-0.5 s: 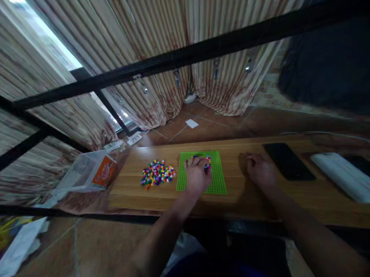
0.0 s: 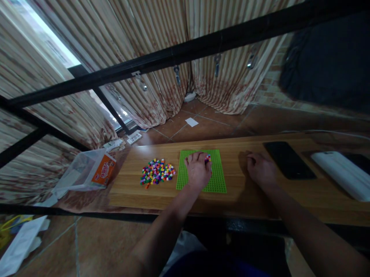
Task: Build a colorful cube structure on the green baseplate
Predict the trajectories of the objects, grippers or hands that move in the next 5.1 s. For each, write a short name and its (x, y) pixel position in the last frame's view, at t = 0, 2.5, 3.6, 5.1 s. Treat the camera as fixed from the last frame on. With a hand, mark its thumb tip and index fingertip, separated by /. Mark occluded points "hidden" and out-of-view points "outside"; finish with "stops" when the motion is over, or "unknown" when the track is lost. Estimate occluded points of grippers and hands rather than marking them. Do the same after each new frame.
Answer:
left hand: (210, 162)/(208, 156) (154, 189)/(158, 187) (200, 168)/(202, 169) (183, 188)/(183, 175)

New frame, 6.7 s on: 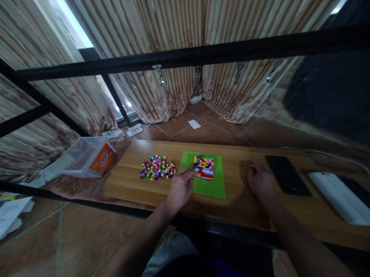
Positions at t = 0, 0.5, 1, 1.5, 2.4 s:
small yellow brick: (195, 172) (204, 166) hidden hidden hidden
left hand: (194, 175)/(200, 175) (203, 171)/(208, 165) (202, 171)/(208, 165) (203, 168)/(203, 157) (202, 170)/(201, 160)

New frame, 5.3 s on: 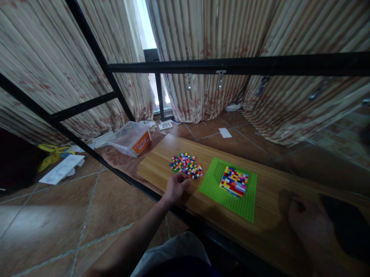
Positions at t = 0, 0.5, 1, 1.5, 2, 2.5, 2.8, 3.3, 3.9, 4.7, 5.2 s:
small lilac brick: hidden hidden hidden hidden hidden hidden hidden hidden (213, 185) (223, 185) (228, 183)
left hand: (192, 180)/(188, 180) (191, 177)/(192, 179) (188, 179)/(188, 181) (189, 177)/(190, 177) (188, 177)/(190, 177) (190, 177)/(190, 178) (190, 176)/(190, 175) (189, 173)/(186, 175) (214, 185)/(214, 185) (222, 185)/(224, 185) (226, 184)/(227, 184)

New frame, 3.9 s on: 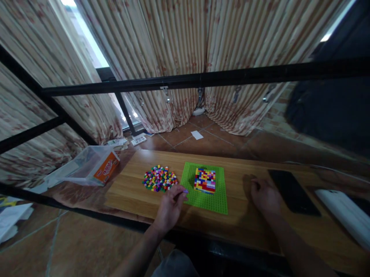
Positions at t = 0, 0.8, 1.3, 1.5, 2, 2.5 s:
small lilac brick: (186, 192) (195, 189) (199, 185) stops
left hand: (186, 193)/(187, 193) (194, 189)/(196, 188) (198, 187)/(199, 187) (199, 187)/(199, 186) (199, 189)/(198, 189) (200, 187)/(194, 181)

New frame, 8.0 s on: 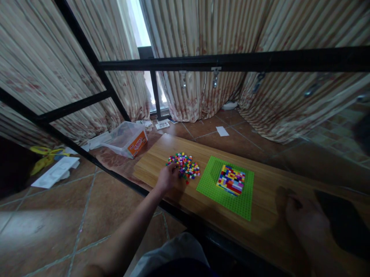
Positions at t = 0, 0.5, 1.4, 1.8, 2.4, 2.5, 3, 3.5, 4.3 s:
small green brick: hidden hidden (217, 185) (225, 182) (227, 180) hidden hidden hidden hidden
left hand: (178, 169)/(180, 168) (182, 168)/(184, 167) (214, 187)/(220, 185) (225, 186)/(227, 182) (225, 186)/(226, 181) (225, 186)/(225, 180) (230, 189)/(233, 182) (228, 185)/(231, 183) (228, 184)/(227, 182)

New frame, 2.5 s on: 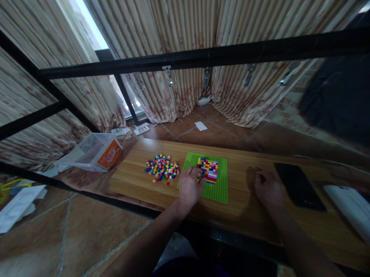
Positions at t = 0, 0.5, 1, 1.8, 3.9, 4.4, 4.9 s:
left hand: (203, 179)/(202, 173) (207, 181)/(208, 174) (204, 178)/(206, 175) (204, 177)/(203, 175) (157, 183)/(160, 183) (158, 181)/(161, 182) (157, 179)/(161, 178)

